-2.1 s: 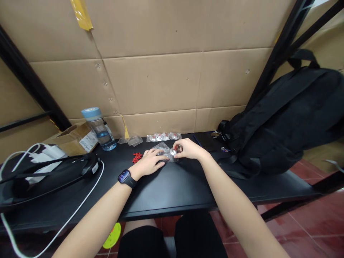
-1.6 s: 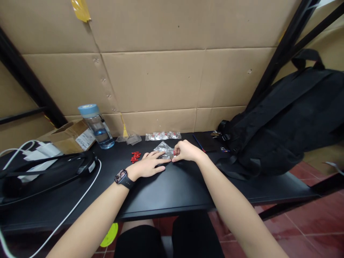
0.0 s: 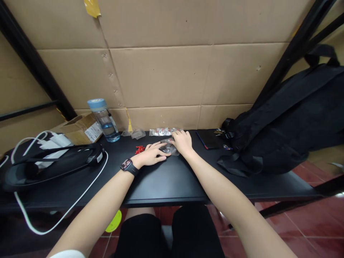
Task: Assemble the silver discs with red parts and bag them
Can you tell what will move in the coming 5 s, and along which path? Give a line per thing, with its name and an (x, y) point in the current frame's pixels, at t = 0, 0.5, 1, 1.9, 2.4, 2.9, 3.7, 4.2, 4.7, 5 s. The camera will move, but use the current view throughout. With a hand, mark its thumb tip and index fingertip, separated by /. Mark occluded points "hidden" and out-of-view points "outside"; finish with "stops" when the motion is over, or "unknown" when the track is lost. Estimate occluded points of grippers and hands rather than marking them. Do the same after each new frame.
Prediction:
pair of silver discs with red parts: (170, 146) (169, 145) (167, 146) (167, 147) (165, 142) (172, 136) (174, 134) (174, 134) hidden hidden
clear plastic bag: (169, 145) (169, 146) (166, 143) (167, 147) (165, 142) (170, 136) (174, 134) stops
clear plastic bag: hidden (168, 157) (168, 157) (168, 157) (161, 158) (159, 159) (156, 148) stops
silver disc: hidden hidden hidden hidden hidden hidden (184, 140) (180, 140) (165, 138) (161, 141)
left hand: (166, 159)/(171, 156) (163, 150)/(164, 147) (161, 145)/(159, 150) (163, 151)/(165, 147) (159, 144)/(162, 141) (160, 149)/(162, 146) (151, 138)/(152, 136) (140, 147)/(139, 148) (157, 141)/(156, 139) (161, 141)/(158, 137)
right hand: (171, 142)/(172, 138) (176, 149)/(173, 143) (173, 146)/(175, 145) (172, 144)/(167, 145) (168, 146)/(165, 139) (175, 138)/(175, 132) (182, 145)/(181, 141) (177, 144)/(177, 138) (164, 145)/(164, 135) (160, 149)/(161, 137)

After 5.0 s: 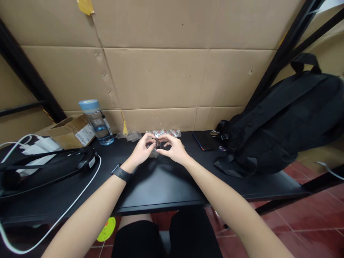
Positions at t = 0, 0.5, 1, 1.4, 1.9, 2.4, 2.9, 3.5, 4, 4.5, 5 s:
clear plastic bag: (154, 153) (154, 153) (154, 153) (154, 153) (155, 152) (156, 150) (157, 149) (160, 150) (164, 151) stops
silver disc: (159, 144) (158, 145) (159, 144) (158, 144) (156, 146) (160, 145) (173, 149) (175, 159) stops
silver disc: hidden hidden hidden hidden hidden hidden hidden (179, 148) (179, 147) (179, 141) (170, 142)
small red plastic part: (156, 144) (156, 144) (156, 144) (157, 144) (156, 145) (160, 145) (175, 148) (175, 156) stops
left hand: (158, 143)/(155, 140) (157, 143)/(152, 139) (158, 146)/(154, 142) (158, 145)/(156, 141) (157, 146)/(156, 140) (160, 146)/(157, 142) (166, 160)/(168, 153) (159, 154)/(165, 155) (140, 150)/(140, 151) (144, 147)/(145, 148) (156, 147)/(156, 148)
right hand: (157, 152)/(158, 140) (157, 151)/(158, 140) (157, 152)/(158, 140) (157, 152)/(158, 142) (156, 150)/(160, 146) (161, 145)/(161, 150) (176, 144)/(177, 150) (181, 149)/(179, 144) (180, 150)/(178, 145) (177, 145)/(176, 139) (170, 149)/(168, 141)

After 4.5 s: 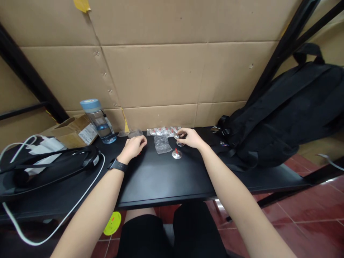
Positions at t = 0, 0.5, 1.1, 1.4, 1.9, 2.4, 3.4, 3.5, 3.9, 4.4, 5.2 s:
silver disc: (177, 154) (177, 154) (177, 154) (177, 154) (177, 154) (177, 154) (177, 154) (177, 154) (177, 154) (178, 152) (163, 142)
silver disc: (180, 136) (171, 137) (163, 139) (161, 139) (160, 139) (163, 141) (160, 142) (159, 144) (160, 147) (158, 144) (161, 142)
small red plastic part: (176, 151) (176, 151) hidden hidden hidden hidden hidden hidden hidden (178, 149) (165, 142)
left hand: (146, 143)/(146, 144) (157, 143)/(157, 144) (160, 142)/(159, 141) (161, 140)/(156, 136) (160, 140)/(155, 137) (161, 141)/(156, 139) (162, 147)/(162, 137) (162, 147)/(163, 141) (163, 146)/(163, 146) (159, 144)/(159, 144) (161, 142)/(160, 141)
right hand: (178, 140)/(177, 135) (171, 144)/(170, 137) (164, 146)/(163, 137) (162, 147)/(161, 137) (160, 146)/(163, 138) (163, 138)/(164, 142) (166, 140)/(166, 142) (167, 141)/(167, 142) (165, 144)/(166, 145) (176, 151)/(178, 151) (162, 141)/(160, 136)

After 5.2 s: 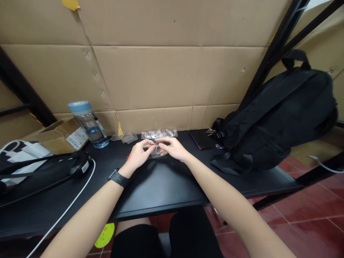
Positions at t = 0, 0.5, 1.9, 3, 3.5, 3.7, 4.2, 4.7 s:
clear plastic bag: (156, 153) (159, 147) (159, 153) (160, 151) (160, 150) (159, 150) (157, 140) (156, 140)
silver disc: (158, 147) (168, 149) (160, 148) (160, 151) (161, 150) (160, 150) (157, 140) (156, 140)
silver disc: (156, 147) (167, 149) (158, 148) (159, 151) (159, 150) (157, 150) (155, 140) (154, 140)
small red plastic part: (160, 147) (170, 146) hidden hidden hidden hidden hidden hidden
left hand: (156, 146)/(155, 146) (154, 159)/(158, 155) (147, 159)/(155, 156) (157, 153)/(156, 149) (153, 152)/(153, 145) (151, 150)/(151, 145) (134, 149)/(135, 151) (136, 146)/(136, 149)
right hand: (157, 146)/(155, 141) (166, 155)/(165, 149) (161, 149)/(161, 146) (165, 154)/(161, 150) (165, 148)/(163, 144) (163, 155)/(159, 153) (162, 149)/(160, 141) (174, 149)/(172, 143)

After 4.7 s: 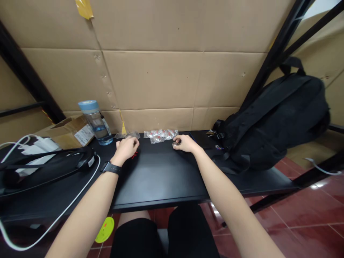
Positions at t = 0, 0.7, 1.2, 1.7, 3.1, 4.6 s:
silver disc: (177, 142) (163, 141) (155, 141) (155, 139) (163, 153) (163, 153)
silver disc: hidden hidden hidden hidden (176, 145) (156, 143)
small red plastic part: hidden (153, 143) (154, 142) (155, 140) (163, 150) (163, 150)
left hand: (138, 144)/(138, 146) (154, 144)/(155, 144) (154, 143)/(155, 144) (154, 142)/(154, 143) (134, 152)/(136, 149) (154, 144)/(155, 144)
right hand: (174, 148)/(173, 142) (161, 148)/(162, 140) (154, 149)/(157, 142) (157, 142)/(156, 145) (176, 147)/(175, 140) (156, 148)/(156, 140)

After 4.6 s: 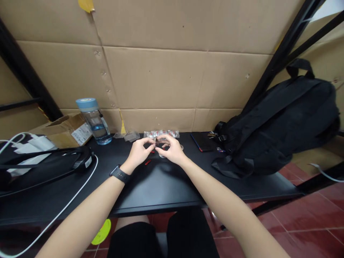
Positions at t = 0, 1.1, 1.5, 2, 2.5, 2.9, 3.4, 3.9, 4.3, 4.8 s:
silver disc: (162, 156) (162, 156) (162, 156) (162, 156) (162, 156) (162, 156) (163, 152) (160, 145) stops
silver disc: (156, 143) (159, 143) (158, 144) (157, 146) (157, 150) (159, 153) (154, 148) stops
small red plastic part: (154, 145) (158, 143) (159, 142) (161, 147) (160, 150) (159, 150) (152, 145) hidden hidden hidden
left hand: (154, 145)/(155, 145) (157, 144)/(153, 139) (156, 146)/(158, 139) (159, 151)/(161, 143) (160, 155)/(160, 151) (158, 151)/(157, 152) (153, 146)/(153, 147) (156, 146)/(155, 146) (155, 148)/(155, 147) (155, 145)/(154, 144)
right hand: (157, 149)/(157, 140) (160, 142)/(161, 145) (160, 145)/(161, 147) (162, 143)/(163, 145) (161, 149)/(161, 151) (162, 149)/(161, 146) (165, 151)/(166, 152) (159, 145)/(162, 146) (158, 148)/(155, 142) (156, 153)/(155, 142)

